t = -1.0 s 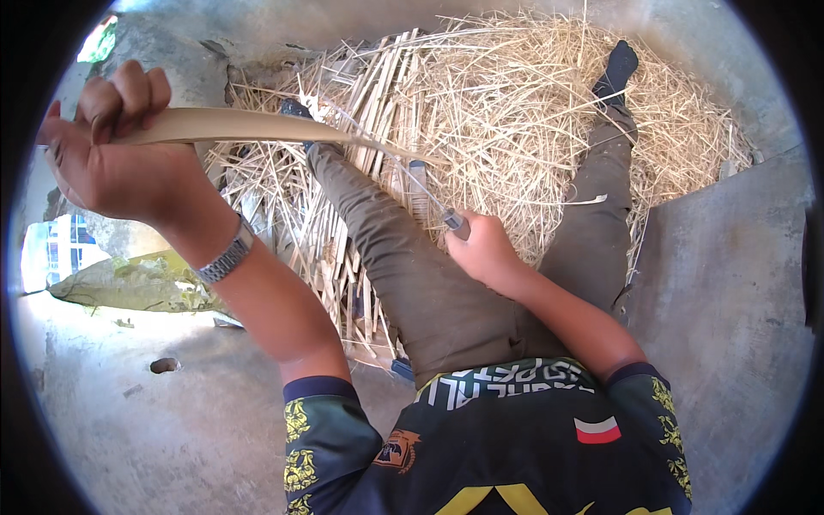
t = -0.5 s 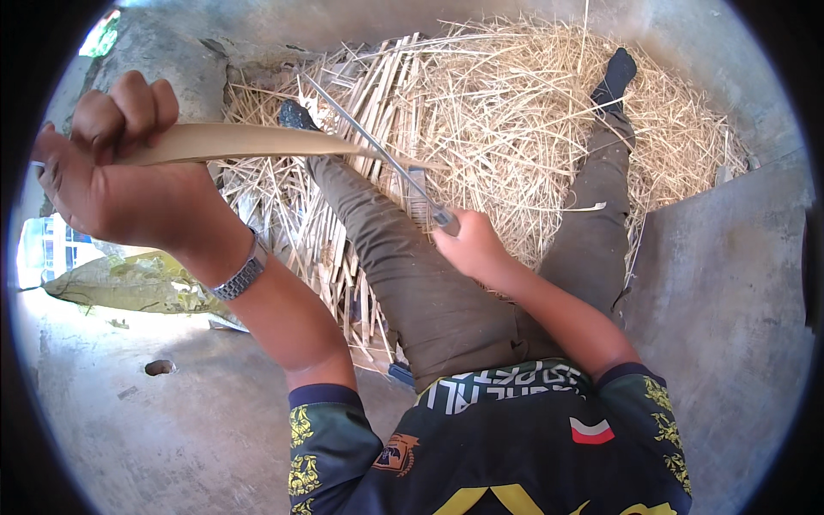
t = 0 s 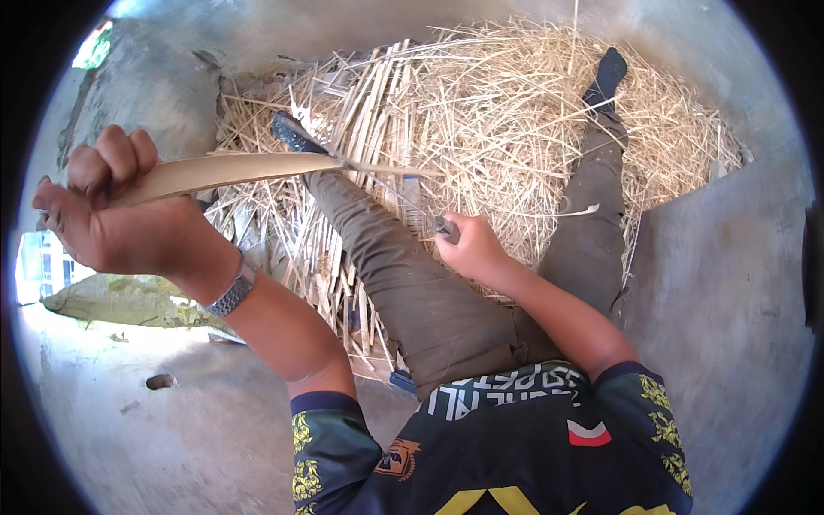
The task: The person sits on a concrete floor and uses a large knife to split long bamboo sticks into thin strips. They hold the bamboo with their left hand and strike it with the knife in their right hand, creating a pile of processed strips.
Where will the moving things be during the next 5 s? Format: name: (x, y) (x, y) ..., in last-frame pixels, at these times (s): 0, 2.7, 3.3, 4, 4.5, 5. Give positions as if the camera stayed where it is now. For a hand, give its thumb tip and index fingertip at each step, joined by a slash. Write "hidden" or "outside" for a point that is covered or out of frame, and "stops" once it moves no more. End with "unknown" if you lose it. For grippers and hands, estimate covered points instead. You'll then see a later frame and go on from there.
long bamboo strip: (257, 166) hidden (156, 178) (225, 9) (163, 83) (266, 140)
large knife with wooden handle: (380, 182) (498, 140) (456, 96) (454, 121) (495, 110) (508, 184)
right hand: (435, 237)/(439, 230) (491, 191)/(494, 199) (466, 178)/(465, 168) (446, 182)/(449, 204) (487, 175)/(497, 187) (499, 205)/(514, 222)

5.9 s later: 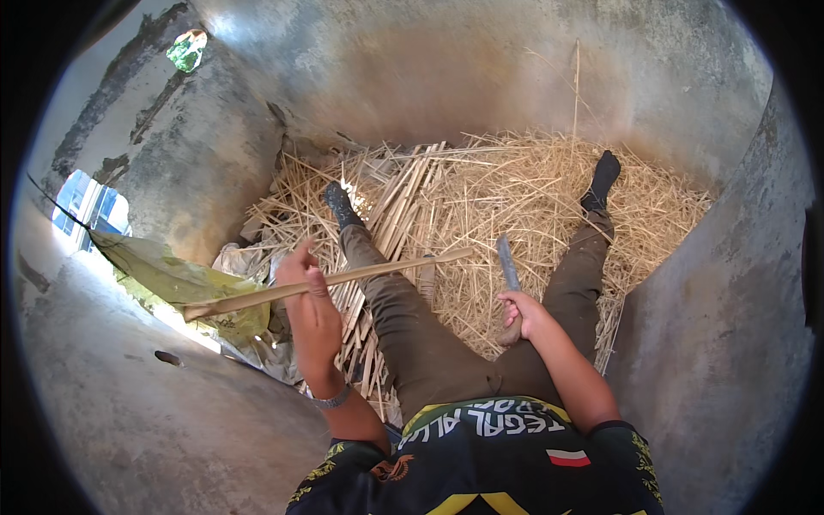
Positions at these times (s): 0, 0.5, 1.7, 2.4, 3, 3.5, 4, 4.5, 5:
long bamboo strip: (335, 278) (360, 174) (364, 176) (380, 175) (402, 182) (420, 188) (417, 200) (377, 167) (410, 203)
large knife with wooden handle: (511, 279) (509, 278) (509, 278) (483, 256) (477, 274) (481, 266) (476, 278) (467, 264) (485, 232)
left hand: (306, 268)/(310, 245) (312, 145)/(351, 157) (314, 133)/(353, 159) (333, 113)/(362, 143) (366, 98)/(389, 130) (390, 82)/(410, 117) (372, 88)/(395, 114) (310, 71)/(344, 101) (366, 94)/(389, 124)
right hand: (498, 296)/(511, 300) (500, 296)/(513, 302) (502, 297)/(507, 301) (492, 302)/(501, 305) (489, 314)/(496, 317) (490, 307)/(497, 312) (486, 312)/(493, 321) (481, 310)/(490, 316) (491, 283)/(500, 291)

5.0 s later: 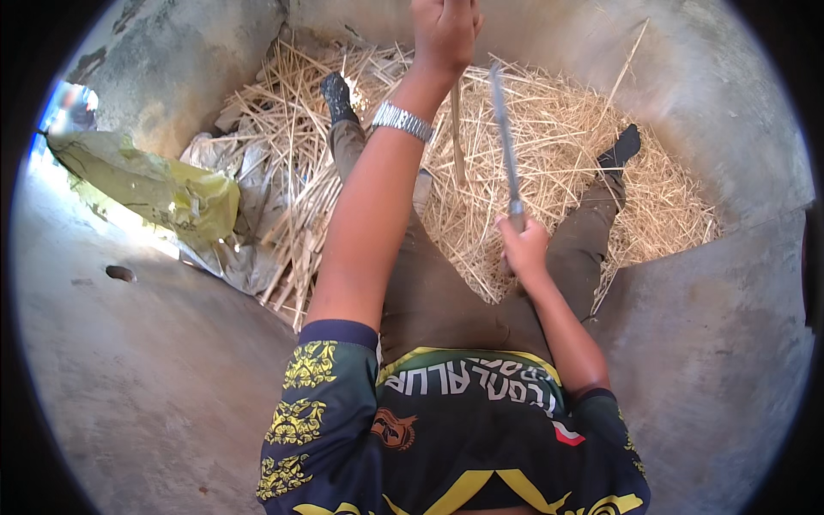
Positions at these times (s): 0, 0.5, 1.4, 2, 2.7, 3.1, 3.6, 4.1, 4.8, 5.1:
long bamboo strip: (456, 103) (452, 103) (471, 145) (425, 91) (418, 82) (434, 81) (458, 101) (445, 91) (449, 148) (445, 123)
large knife with wooden handle: (509, 161) (474, 192) (506, 173) (468, 185) (467, 180) (534, 126) (480, 196) (476, 192) (522, 136) (490, 157)
left hand: outside/(456, 6) outside/(459, 15) outside/(521, 14) outside/(413, 9) outside/(394, 10) outside/(416, 6) outside/(465, 10) outside/(431, 10) outside/(470, 16) outside/(449, 11)
right hand: (503, 218)/(509, 228) (485, 238)/(491, 241) (510, 226)/(518, 235) (478, 235)/(484, 242) (483, 215)/(485, 237) (531, 184)/(520, 202) (487, 234)/(499, 248) (486, 230)/(494, 249) (514, 195)/(510, 210) (496, 214)/(495, 232)

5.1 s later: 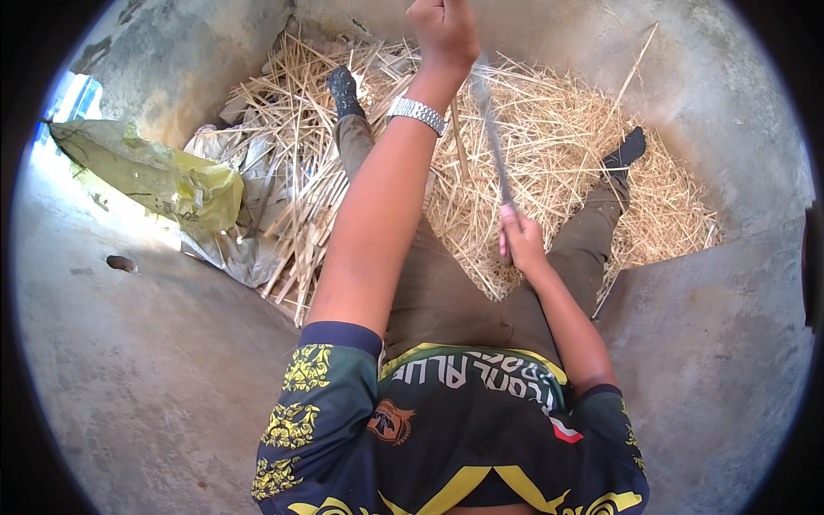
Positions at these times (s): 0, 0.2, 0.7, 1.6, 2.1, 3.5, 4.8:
long bamboo strip: (456, 118) (437, 96) (429, 90) (482, 107) (473, 107) (427, 93) (436, 85)
large knife with wooden handle: (497, 154) (482, 187) (491, 166) (481, 101) (489, 94) (473, 116) (501, 109)
left hand: outside/(463, 8) outside/(423, 9) outside/(386, 11) outside/(493, 26) outside/(474, 24) outside/(403, 26) outside/(389, 17)
right hand: (502, 211)/(500, 229) (500, 229)/(508, 236) (510, 190)/(517, 172) (493, 55)/(502, 69) (501, 43)/(507, 58) (482, 90)/(481, 95) (534, 74)/(525, 87)

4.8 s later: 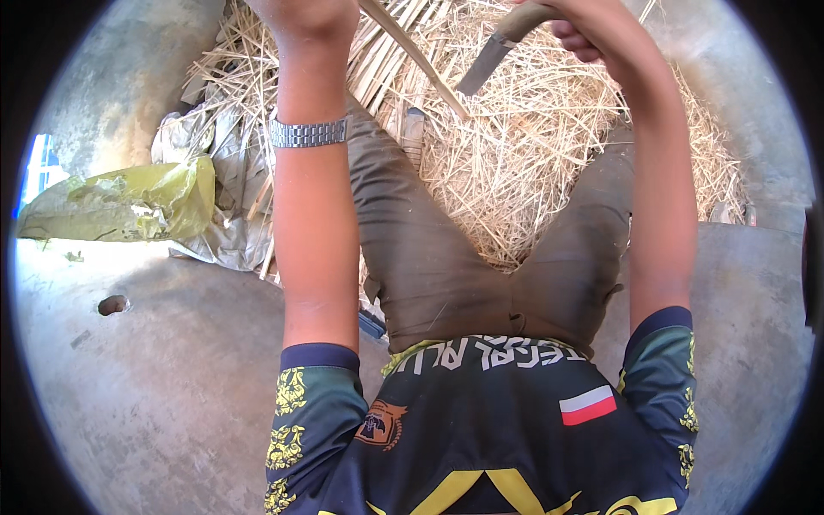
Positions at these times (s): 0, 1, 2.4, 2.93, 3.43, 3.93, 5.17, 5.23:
long bamboo strip: (393, 28) outside (439, 64) (334, 48) (348, 51) (372, 53) (423, 64) (424, 65)
large knife with wooden handle: (498, 45) (527, 143) (481, 147) (637, 95) (467, 158) (505, 81) (472, 144) (471, 140)
right hand: outside/(530, 15) (524, 206)/(533, 215) (483, 205)/(500, 208) (510, 142)/(510, 166) (473, 196)/(483, 206) (492, 152)/(505, 172) (486, 190)/(496, 199) (484, 187)/(494, 194)

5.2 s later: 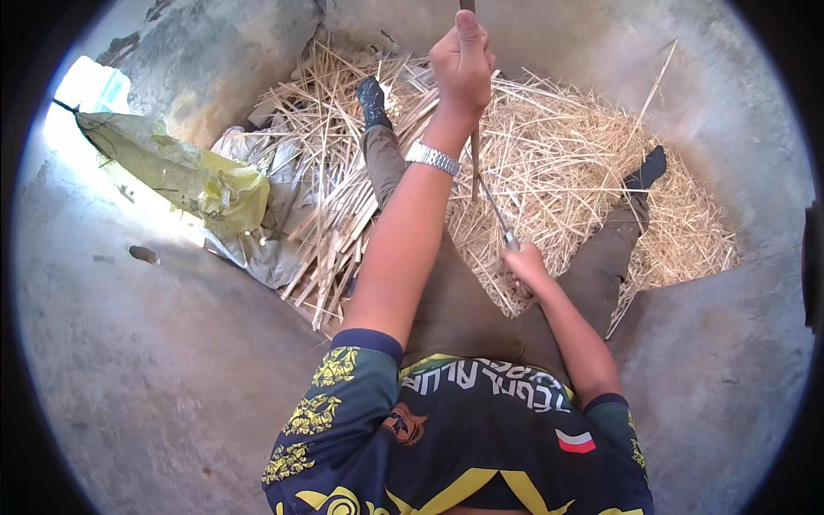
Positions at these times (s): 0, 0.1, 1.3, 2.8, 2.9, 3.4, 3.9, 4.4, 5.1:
long bamboo strip: (475, 133) (475, 133) (438, 103) (455, 114) (460, 115) (445, 112) (460, 106) (459, 112) (449, 119)
large knife with wooden handle: (497, 212) (497, 209) (492, 206) (521, 163) (483, 199) (479, 208) (490, 200) (490, 210) (504, 174)
left hand: (455, 15)/(477, 54) (458, 14)/(479, 52) (375, 4)/(395, 33) (411, 8)/(435, 39) (415, 4)/(439, 36) (399, 11)/(424, 42) (423, 8)/(442, 45) (413, 12)/(437, 47) (397, 20)/(425, 51)
right hand: (503, 253)/(510, 262) (502, 251)/(509, 258) (476, 235)/(488, 244) (488, 236)/(494, 244) (487, 253)/(491, 258) (482, 257)/(492, 262) (484, 252)/(492, 257) (487, 257)/(491, 264) (491, 240)/(496, 252)

